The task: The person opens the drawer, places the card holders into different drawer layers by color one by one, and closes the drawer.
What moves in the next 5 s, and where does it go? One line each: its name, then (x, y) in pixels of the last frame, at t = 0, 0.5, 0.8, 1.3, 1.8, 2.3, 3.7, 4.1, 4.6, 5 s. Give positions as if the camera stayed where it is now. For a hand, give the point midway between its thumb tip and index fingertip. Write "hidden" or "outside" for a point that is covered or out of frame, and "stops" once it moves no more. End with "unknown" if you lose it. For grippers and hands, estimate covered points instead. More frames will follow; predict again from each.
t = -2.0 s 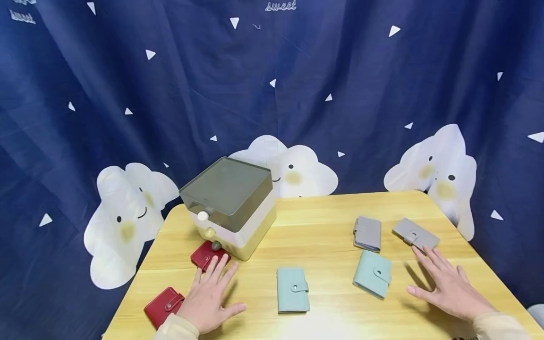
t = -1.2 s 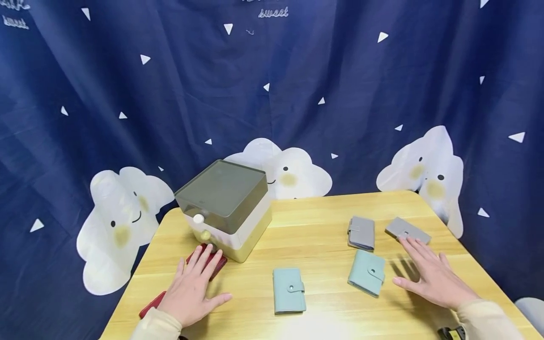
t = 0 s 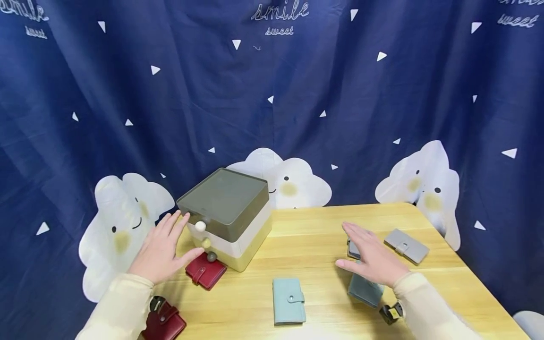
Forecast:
three-tier plastic drawer box: (227, 217) (227, 217) (227, 217) (227, 217) (227, 217) (227, 217) (230, 217) (232, 217) (243, 217) (254, 216)
dark gray drawer with white knob: (205, 225) (205, 225) (205, 225) (205, 225) (205, 225) (205, 225) (217, 228) (219, 229) (232, 228) (244, 227)
left hand: (192, 233) (195, 219) (197, 209) (195, 202) (198, 198) (204, 194) (216, 191) (217, 191) (229, 190) (241, 189)
right hand: (340, 244) (314, 234) (298, 228) (267, 217) (245, 210) (232, 203) (229, 208) (231, 208) unknown

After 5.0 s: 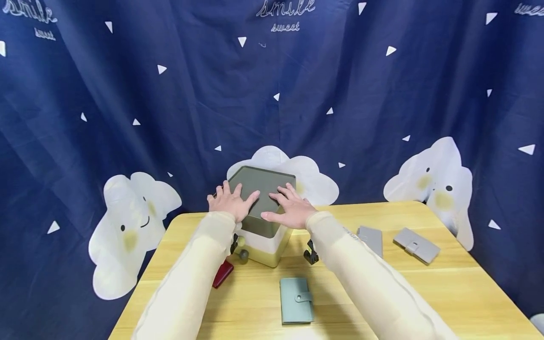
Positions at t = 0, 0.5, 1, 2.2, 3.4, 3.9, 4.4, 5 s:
three-tier plastic drawer box: (260, 214) (268, 214) (276, 212) (289, 210) (289, 210) (291, 209) (293, 207) (294, 205)
dark gray drawer with white knob: (251, 226) (261, 225) (270, 224) (289, 221) (285, 219) (289, 219) (293, 218) (296, 214)
left hand: (247, 188) (254, 187) (262, 186) (276, 186) (264, 192) (268, 193) (272, 194) (274, 191)

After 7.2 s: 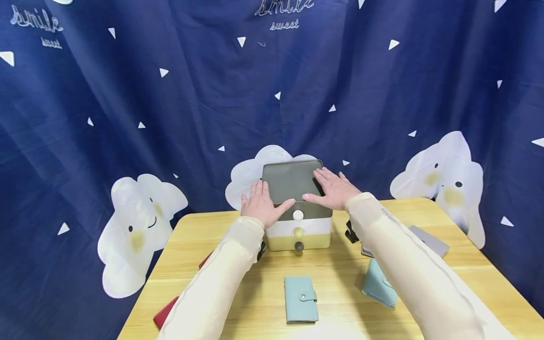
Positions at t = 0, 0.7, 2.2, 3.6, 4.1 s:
left hand: (276, 190) (277, 191) (285, 226) (298, 220) (300, 218)
right hand: (309, 184) (299, 192) stops

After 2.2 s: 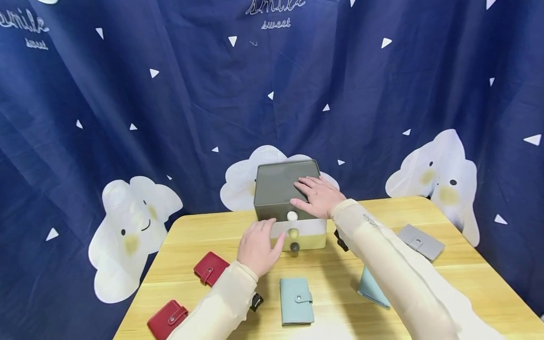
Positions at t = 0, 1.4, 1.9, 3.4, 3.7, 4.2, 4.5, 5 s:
dark gray drawer with white knob: (291, 212) (291, 212) (291, 212) (291, 216) (290, 218) (291, 222) (291, 225) (290, 230)
left hand: (279, 227) (292, 221) (294, 219) (292, 224) (291, 227) (293, 237) (293, 242) (292, 252)

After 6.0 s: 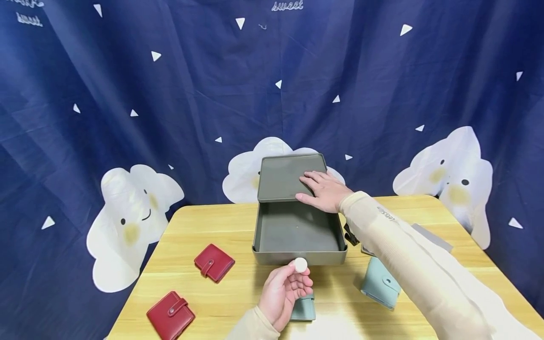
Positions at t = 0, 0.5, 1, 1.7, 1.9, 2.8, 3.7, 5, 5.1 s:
light blue card holder: (303, 307) (303, 307) (303, 307) (303, 307) (303, 307) (299, 301) (267, 300) (241, 302) (241, 302)
left hand: (301, 269) (301, 270) (297, 283) (291, 289) (292, 294) (291, 298) (261, 299) (229, 300) (230, 301)

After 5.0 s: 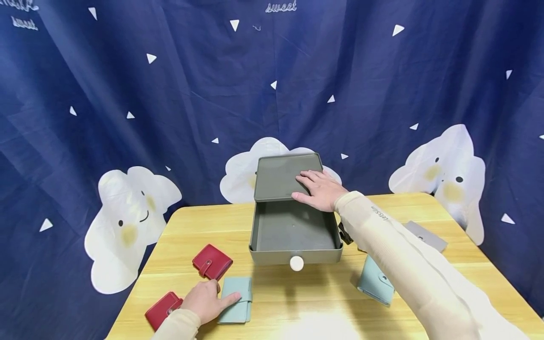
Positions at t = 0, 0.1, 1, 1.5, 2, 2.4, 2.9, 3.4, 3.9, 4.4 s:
light blue card holder: (236, 299) (236, 299) (236, 300) (235, 298) (231, 294) (226, 288) (217, 272) (210, 253) (215, 230) (231, 217)
left hand: (226, 299) (227, 300) (229, 303) (230, 297) (223, 289) (219, 281) (208, 263) (198, 245) (204, 222) (219, 208)

